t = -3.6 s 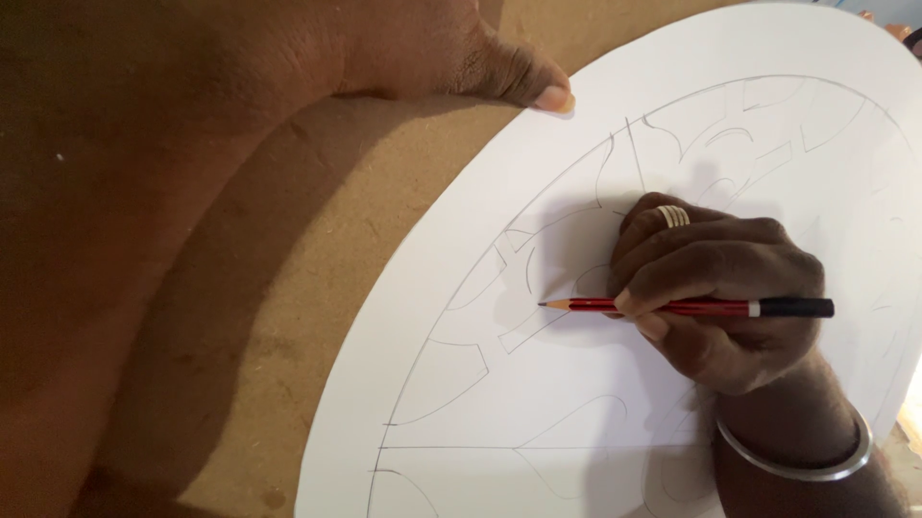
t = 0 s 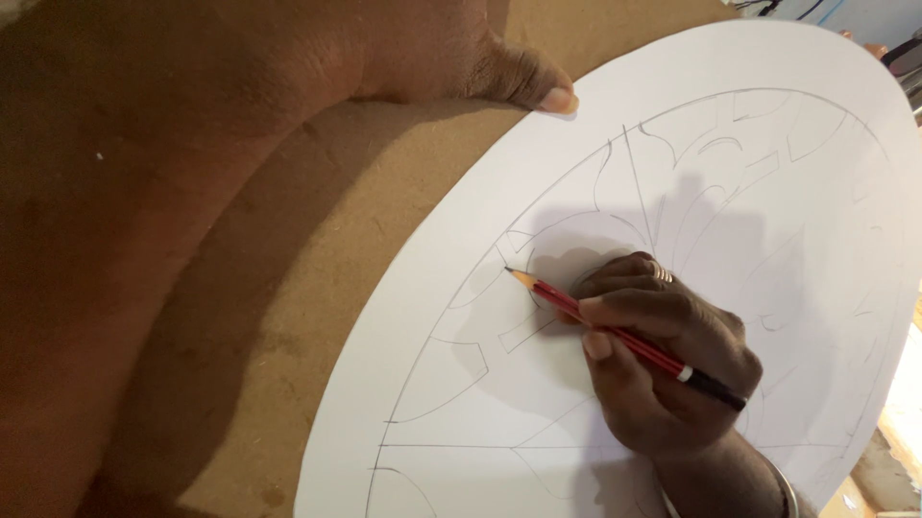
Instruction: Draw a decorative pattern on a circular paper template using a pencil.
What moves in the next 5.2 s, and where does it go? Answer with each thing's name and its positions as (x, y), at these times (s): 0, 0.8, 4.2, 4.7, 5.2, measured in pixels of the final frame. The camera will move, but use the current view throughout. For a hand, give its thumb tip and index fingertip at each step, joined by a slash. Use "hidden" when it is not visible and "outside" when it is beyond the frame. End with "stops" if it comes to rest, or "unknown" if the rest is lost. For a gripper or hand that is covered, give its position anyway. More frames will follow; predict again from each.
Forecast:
red pencil with black end: (627, 338) (627, 332) (820, 292) (828, 286) (829, 288)
right hand: (599, 317)/(599, 304) (593, 317)/(592, 302) (795, 280)/(795, 272) (799, 273)/(804, 266) (803, 279)/(802, 272)

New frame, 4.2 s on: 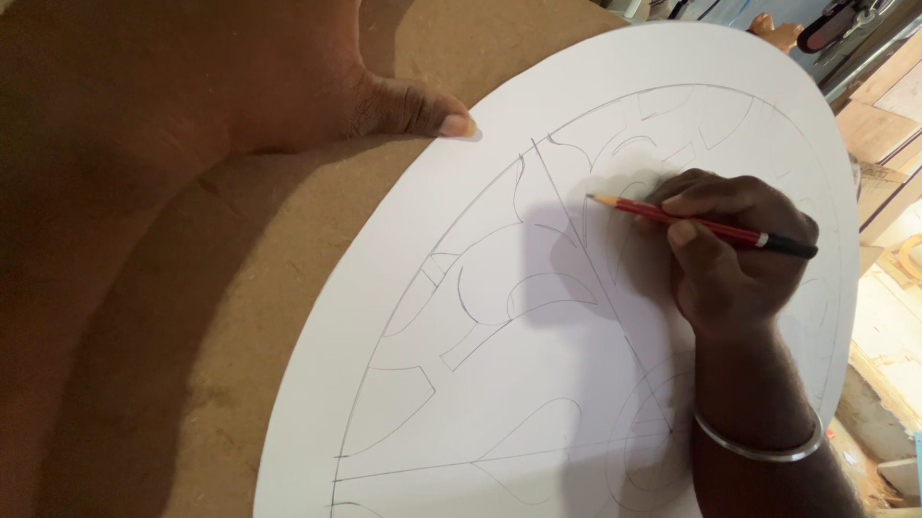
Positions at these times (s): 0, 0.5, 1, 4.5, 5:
red pencil with black end: (702, 224) (708, 218) (710, 220) (793, 192) (782, 204)
right hand: (682, 219)/(680, 211) (685, 213)/(686, 205) (690, 217)/(686, 211) (791, 197)/(779, 185) (770, 202)/(762, 193)

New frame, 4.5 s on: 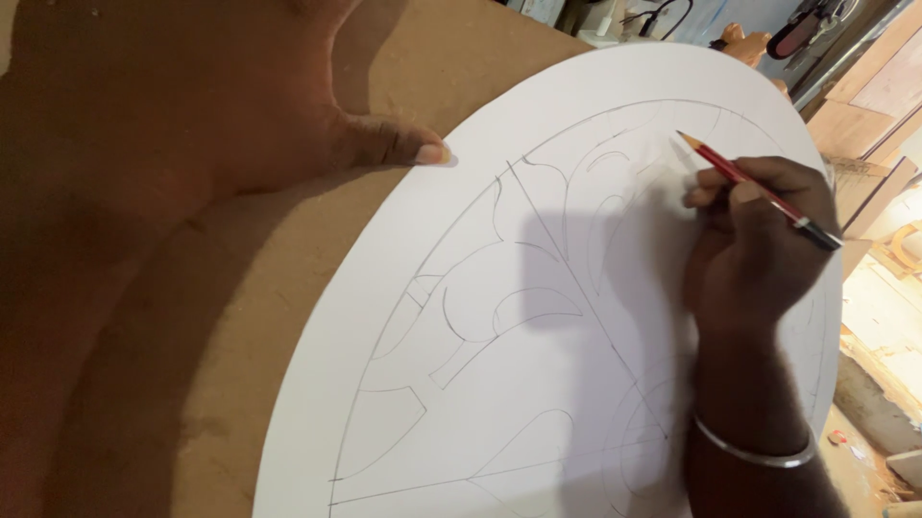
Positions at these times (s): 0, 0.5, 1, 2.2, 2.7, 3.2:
red pencil with black end: (758, 189) (749, 200) (745, 198) (750, 197) (745, 194) (758, 213)
right hand: (757, 194)/(744, 183) (737, 199)/(730, 191) (734, 192)/(724, 191) (736, 195)/(727, 185) (734, 191)/(722, 183) (745, 215)/(737, 205)

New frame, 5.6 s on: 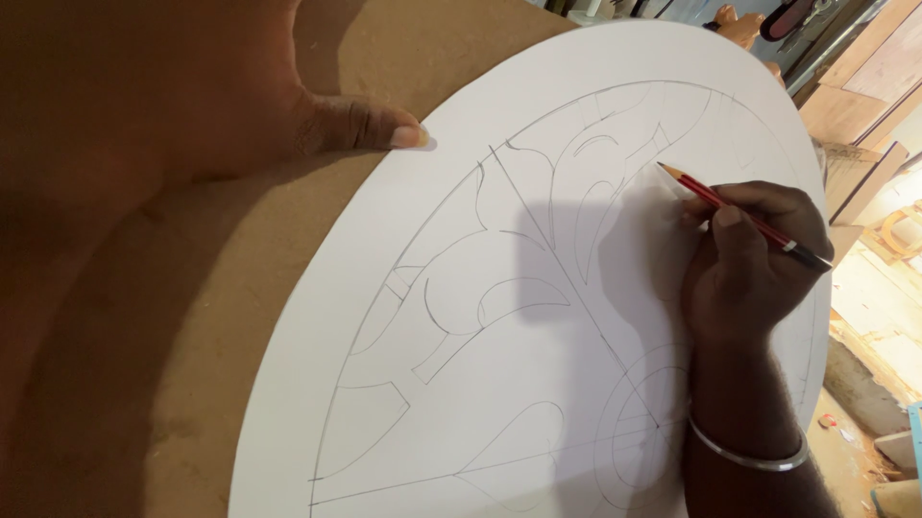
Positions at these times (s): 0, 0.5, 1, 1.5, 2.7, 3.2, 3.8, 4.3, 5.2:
red pencil with black end: (743, 214) (704, 264) (639, 351) (600, 224) (600, 183) (599, 185) (600, 190) (584, 197) (600, 200)
right hand: (732, 211)/(724, 205) (691, 258)/(690, 246) (618, 348)/(618, 333) (586, 221)/(577, 218) (586, 181)/(575, 186) (583, 184)/(572, 186) (587, 194)/(574, 195) (572, 205)/(562, 202) (589, 203)/(575, 207)

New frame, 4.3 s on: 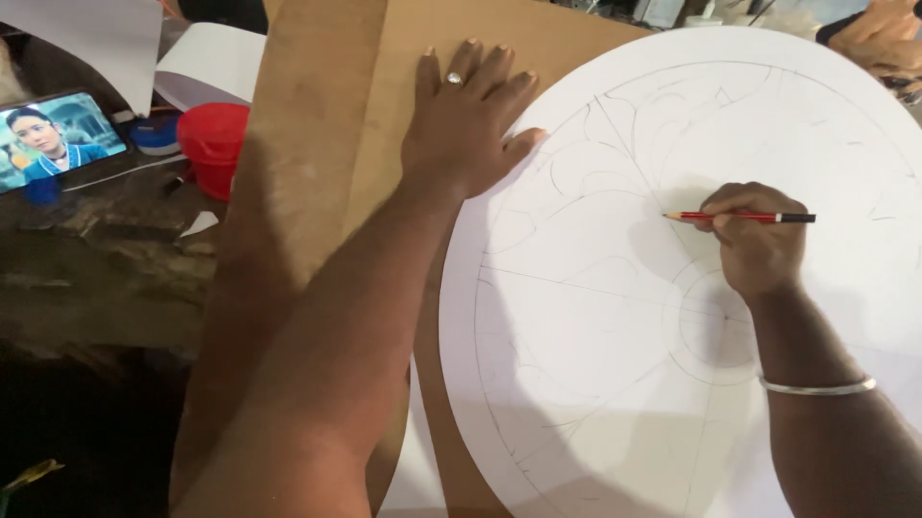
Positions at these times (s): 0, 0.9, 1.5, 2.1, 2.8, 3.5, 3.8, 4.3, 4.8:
red pencil with black end: (739, 217) (756, 219) (757, 219) (762, 213) stops
right hand: (726, 226)/(714, 223) (744, 223)/(728, 226) (745, 225)/(728, 227) (749, 222)/(734, 222) (758, 225)/(742, 229) (754, 225)/(739, 228) (752, 222)/(737, 226) stops

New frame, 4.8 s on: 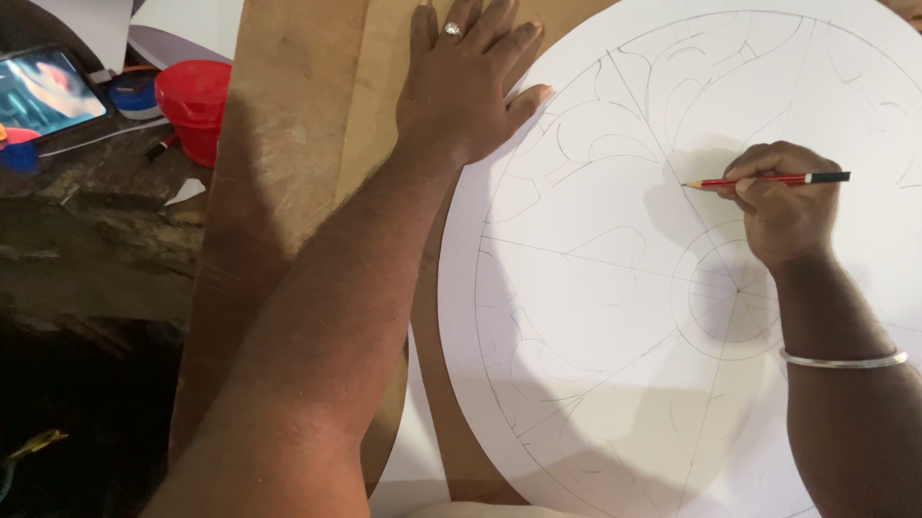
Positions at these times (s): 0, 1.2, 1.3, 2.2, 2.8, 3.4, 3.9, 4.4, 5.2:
red pencil with black end: (766, 181) (763, 174) (764, 175) (765, 175) (759, 172) (755, 169) stops
right hand: (752, 188)/(740, 189) (746, 181)/(735, 179) (746, 180)/(735, 180) (748, 178)/(736, 178) (741, 175)/(730, 175) (735, 170)/(727, 164) stops

